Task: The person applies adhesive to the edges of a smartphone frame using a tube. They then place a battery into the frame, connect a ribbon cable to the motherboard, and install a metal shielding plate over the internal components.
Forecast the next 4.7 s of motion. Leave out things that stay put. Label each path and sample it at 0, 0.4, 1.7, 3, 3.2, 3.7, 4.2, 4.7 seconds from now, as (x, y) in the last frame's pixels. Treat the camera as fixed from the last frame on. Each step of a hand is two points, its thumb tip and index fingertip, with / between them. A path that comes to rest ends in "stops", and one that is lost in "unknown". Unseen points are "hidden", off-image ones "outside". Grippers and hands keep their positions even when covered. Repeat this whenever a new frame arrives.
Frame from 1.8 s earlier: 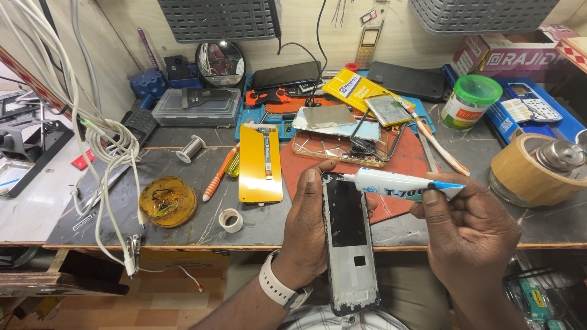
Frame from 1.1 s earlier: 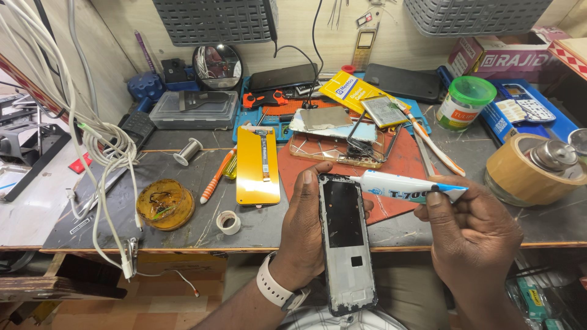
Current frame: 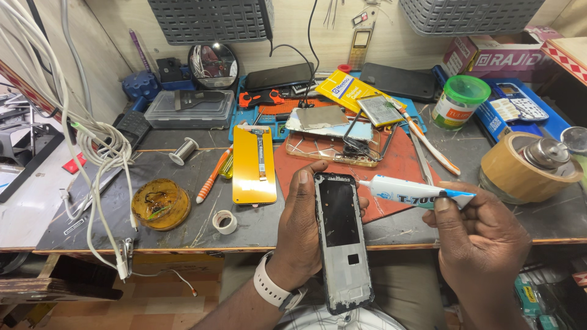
white and blue adhesive tube: (417, 193) (420, 201) (425, 228) (431, 244) (430, 246) (433, 257) (434, 264) (437, 274)
right hand: (443, 202)/(446, 189) (446, 211)/(449, 196) (454, 235)/(457, 217) (462, 250)/(465, 232) (463, 251)/(462, 235) (466, 259)/(468, 242) (470, 271)/(468, 253) (473, 271)/(468, 258)

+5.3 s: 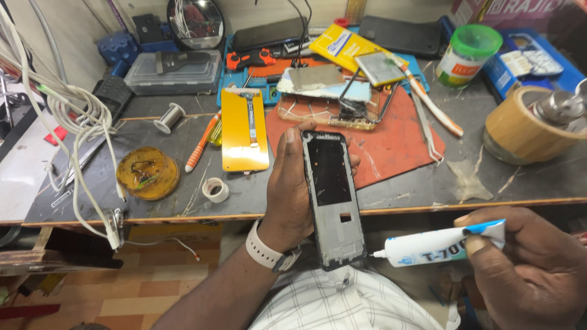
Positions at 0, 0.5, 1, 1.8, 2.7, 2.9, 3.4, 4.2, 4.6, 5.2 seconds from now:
smartphone frame: (334, 200) (341, 214) (290, 227) (188, 215) (281, 163) (290, 163) (295, 169) (306, 177) (314, 189) hidden
white and blue adhesive tube: (439, 246) (418, 145) (402, 139) (374, 127) stops
replacement screen with yellow backing: (244, 129) (244, 129) (244, 129) (264, 97) (369, 142) (345, 164) (332, 166) (320, 168) (324, 180) (338, 151)
left hand: (287, 136)/(316, 124) (295, 151)/(326, 139) (228, 163)/(271, 152) (84, 165)/(138, 131) (208, 125)/(237, 104) (222, 125)/(249, 101) (248, 134)/(270, 103) (272, 148)/(277, 104) (252, 131)/(286, 105) (297, 134)/(309, 125)
right hand: (480, 240)/(472, 224) (437, 168)/(433, 141) (330, 157)/(318, 109) (289, 90)/(294, 83) (374, 150)/(365, 107) (356, 203)/(373, 123) (327, 198)/(348, 121) (318, 210)/(324, 150) (331, 210)/(344, 142) (363, 190)/(352, 179)

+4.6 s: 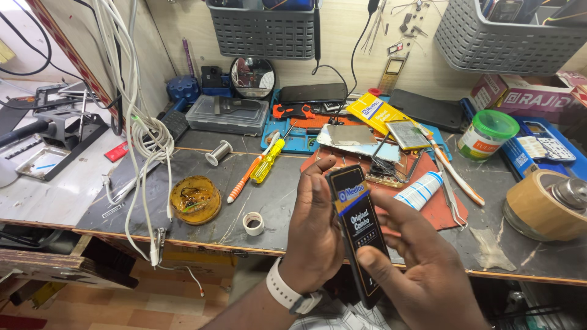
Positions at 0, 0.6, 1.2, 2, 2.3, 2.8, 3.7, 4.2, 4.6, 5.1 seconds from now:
replacement screen with yellow backing: (360, 231) (373, 206) (373, 193) hidden hidden hidden hidden hidden hidden hidden
left hand: (308, 180)/(334, 161) (339, 187)/(347, 180) (347, 186)/(351, 179) (355, 216)/(364, 216) (359, 225)/(361, 223) (358, 233)/(357, 227) (361, 228)/(359, 227) (360, 225)/(361, 224) (362, 225)/(364, 223) (362, 226)/(361, 227)
right hand: (366, 260)/(381, 200) (392, 246)/(380, 234) (390, 238)/(394, 221) (369, 220)/(373, 201) (360, 218)/(357, 199) (362, 221)/(357, 203) (364, 224)/(360, 206) (366, 224)/(360, 206) (369, 226)/(360, 207) (369, 228)/(358, 209)

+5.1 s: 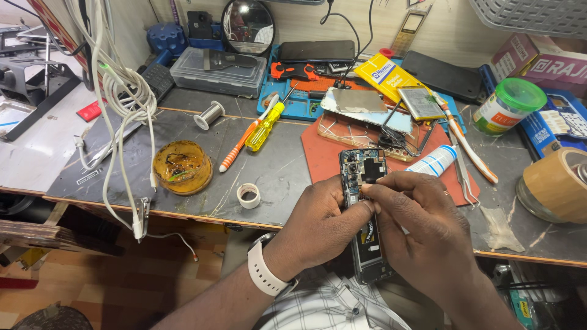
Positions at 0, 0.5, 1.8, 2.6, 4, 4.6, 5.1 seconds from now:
left hand: (371, 206)/(369, 206) (366, 209)/(374, 205) (362, 195)/(371, 186) (366, 215)/(372, 192) (365, 217)/(370, 201) (363, 206)/(368, 196) (361, 207)/(362, 202)
right hand: (379, 208)/(369, 187) (379, 214)/(359, 184) (377, 193)/(387, 139) (370, 200)/(375, 141) (366, 194)/(372, 146) stops

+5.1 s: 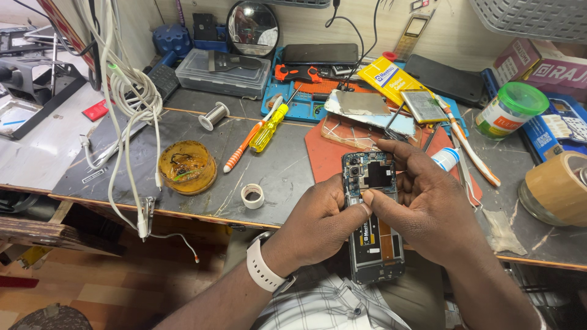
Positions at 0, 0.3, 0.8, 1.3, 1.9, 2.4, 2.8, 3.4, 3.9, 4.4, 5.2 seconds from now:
smartphone frame: (373, 217) (373, 218) (373, 218) (374, 217) (373, 216) (371, 215) (369, 205) (366, 204) (363, 206) (366, 205) (372, 203)
white and blue adhesive tube: (445, 159) (445, 159) (445, 159) (445, 159) (445, 159) (445, 159) (445, 164) (445, 171) (440, 157) stops
left hand: (364, 209)/(366, 204) (366, 208)/(368, 201) (366, 208)/(366, 204) (369, 209)/(366, 202) (368, 209)/(365, 202) (364, 208)/(362, 203) (360, 189)/(370, 173) (354, 190)/(361, 171) (350, 192)/(357, 168) (356, 188)/(363, 164) (362, 188)/(367, 167)
right hand: (369, 198)/(376, 146) (367, 198)/(374, 147) (367, 198)/(376, 147) (368, 197)/(375, 145) (368, 196)/(374, 147) (366, 193)/(372, 145) (380, 174)/(401, 126) (431, 191)/(442, 170) (419, 158)/(429, 138) (411, 108)/(443, 86) (427, 101)/(453, 79)

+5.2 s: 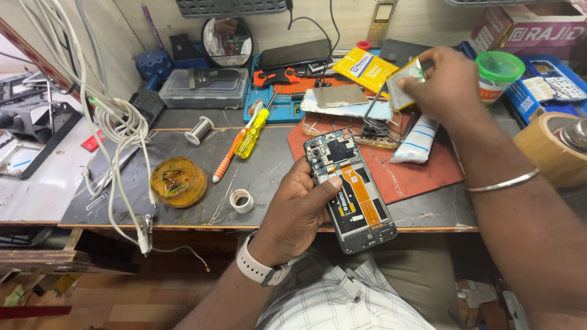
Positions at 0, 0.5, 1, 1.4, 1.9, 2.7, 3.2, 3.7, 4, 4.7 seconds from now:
silver phone battery with yellow edges: (406, 85) (423, 147) (359, 205) (356, 201) (355, 200) (353, 206) (351, 207) (353, 211) (353, 210) (351, 206)
left hand: (336, 178)/(342, 157) (334, 176)/(340, 156) (320, 165)/(340, 159) (337, 187)/(339, 165) (337, 185)/(339, 165) (340, 203)/(338, 157) (341, 204)/(335, 157) (346, 209)/(340, 158) (343, 206)/(337, 163) (343, 204)/(339, 160)
right hand: (402, 85)/(424, 60) (451, 150)/(457, 111) (381, 207)/(376, 180) (373, 204)/(370, 176) (362, 211)/(374, 171) (391, 179)/(386, 158) (365, 172)/(356, 158) (371, 172)/(360, 165) (368, 170)/(369, 145) (326, 253)/(337, 182)

